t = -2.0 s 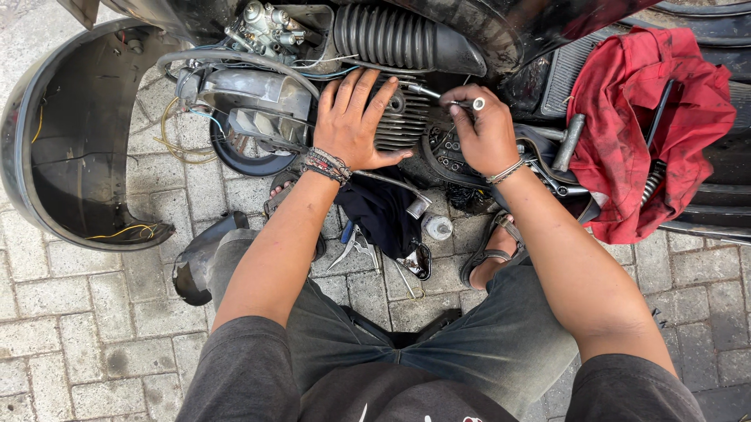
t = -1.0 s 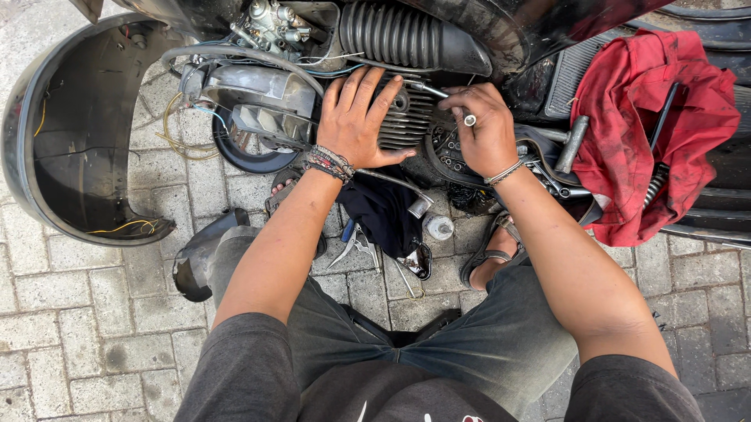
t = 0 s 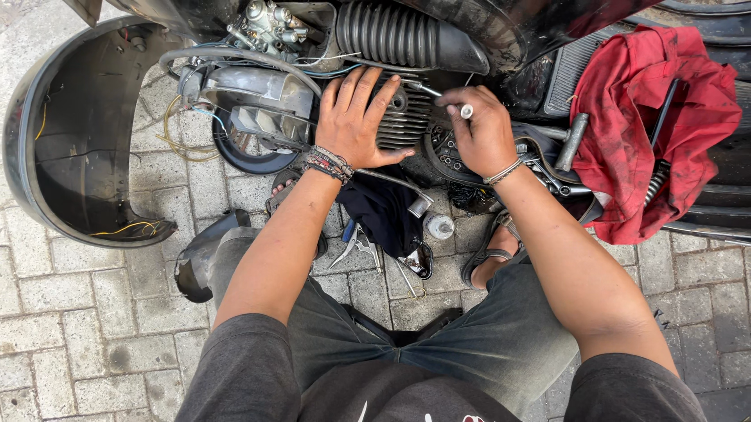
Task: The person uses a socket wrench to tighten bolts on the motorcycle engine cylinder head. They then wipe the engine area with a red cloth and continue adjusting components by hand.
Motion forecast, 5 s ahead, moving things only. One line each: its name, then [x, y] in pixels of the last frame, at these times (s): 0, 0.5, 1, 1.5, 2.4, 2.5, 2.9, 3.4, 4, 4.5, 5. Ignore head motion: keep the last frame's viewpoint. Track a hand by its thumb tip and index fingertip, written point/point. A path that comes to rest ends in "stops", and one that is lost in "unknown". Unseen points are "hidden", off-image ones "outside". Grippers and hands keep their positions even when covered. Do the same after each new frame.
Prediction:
right hand: [449, 105]/[438, 104] [449, 102]/[446, 90] [450, 102]/[435, 98] [443, 103]/[439, 95] [451, 107]/[438, 91] [447, 103]/[440, 92] [456, 106]/[442, 90] [457, 103]/[452, 83] [461, 107]/[440, 103] [453, 107]/[451, 87] [461, 105]/[441, 106]

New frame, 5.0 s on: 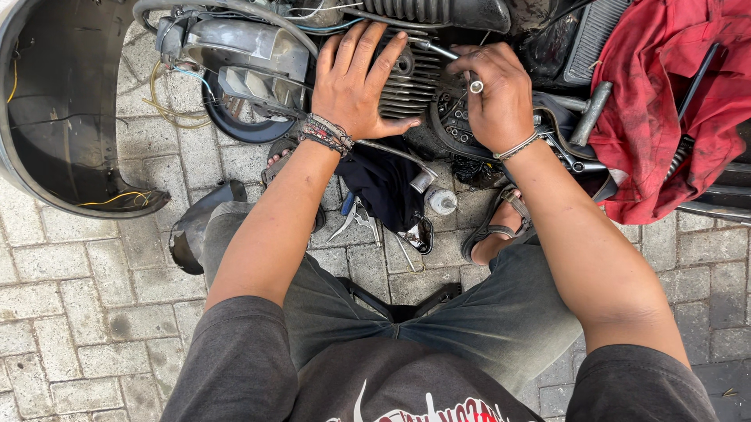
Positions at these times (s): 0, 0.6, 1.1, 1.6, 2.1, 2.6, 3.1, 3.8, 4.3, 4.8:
right hand: [474, 69]/[450, 69] [471, 69]/[456, 60] [463, 68]/[451, 64] [469, 64]/[457, 56] [474, 60]/[464, 44] [471, 67]/[450, 70] [466, 64]/[460, 50] [465, 67]/[460, 60] [466, 73]/[455, 65] [467, 72]/[454, 63]

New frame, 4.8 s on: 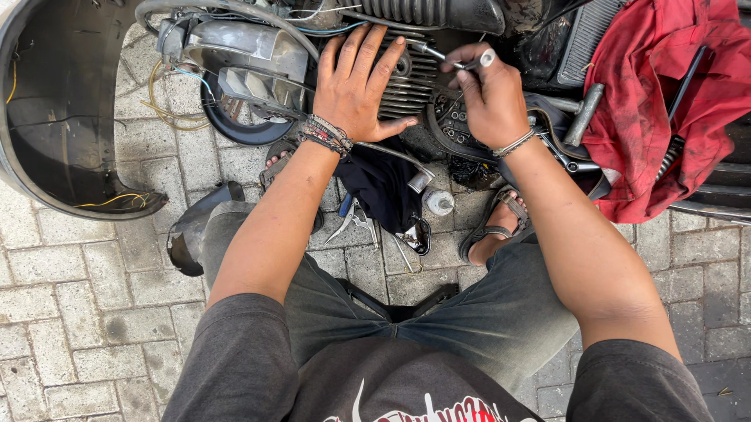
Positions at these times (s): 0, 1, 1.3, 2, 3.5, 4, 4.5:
right hand: [463, 72]/[450, 63] [468, 65]/[462, 52] [466, 65]/[456, 53] [467, 74]/[458, 61] [463, 67]/[451, 53] [466, 71]/[457, 59] [466, 69]/[450, 52]

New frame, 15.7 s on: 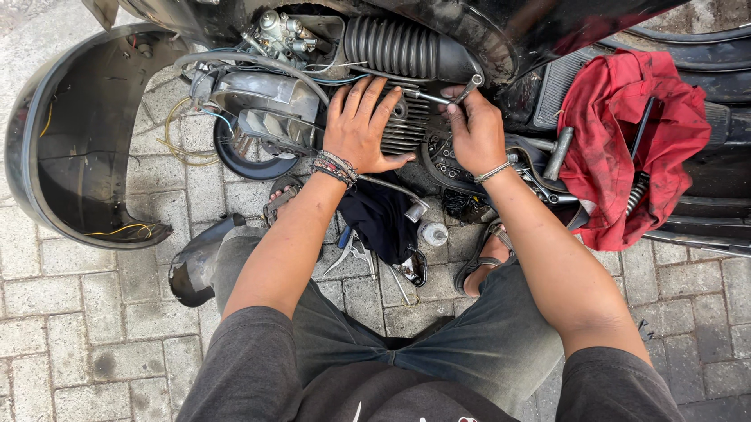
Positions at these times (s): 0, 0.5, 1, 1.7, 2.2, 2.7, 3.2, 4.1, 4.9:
right hand: [452, 107]/[445, 93] [455, 109]/[445, 101] [459, 121]/[433, 110] [451, 111]/[447, 96] [451, 114]/[445, 106] [453, 113]/[441, 115] [459, 122]/[438, 125] [448, 114]/[445, 103] [452, 116]/[440, 111]

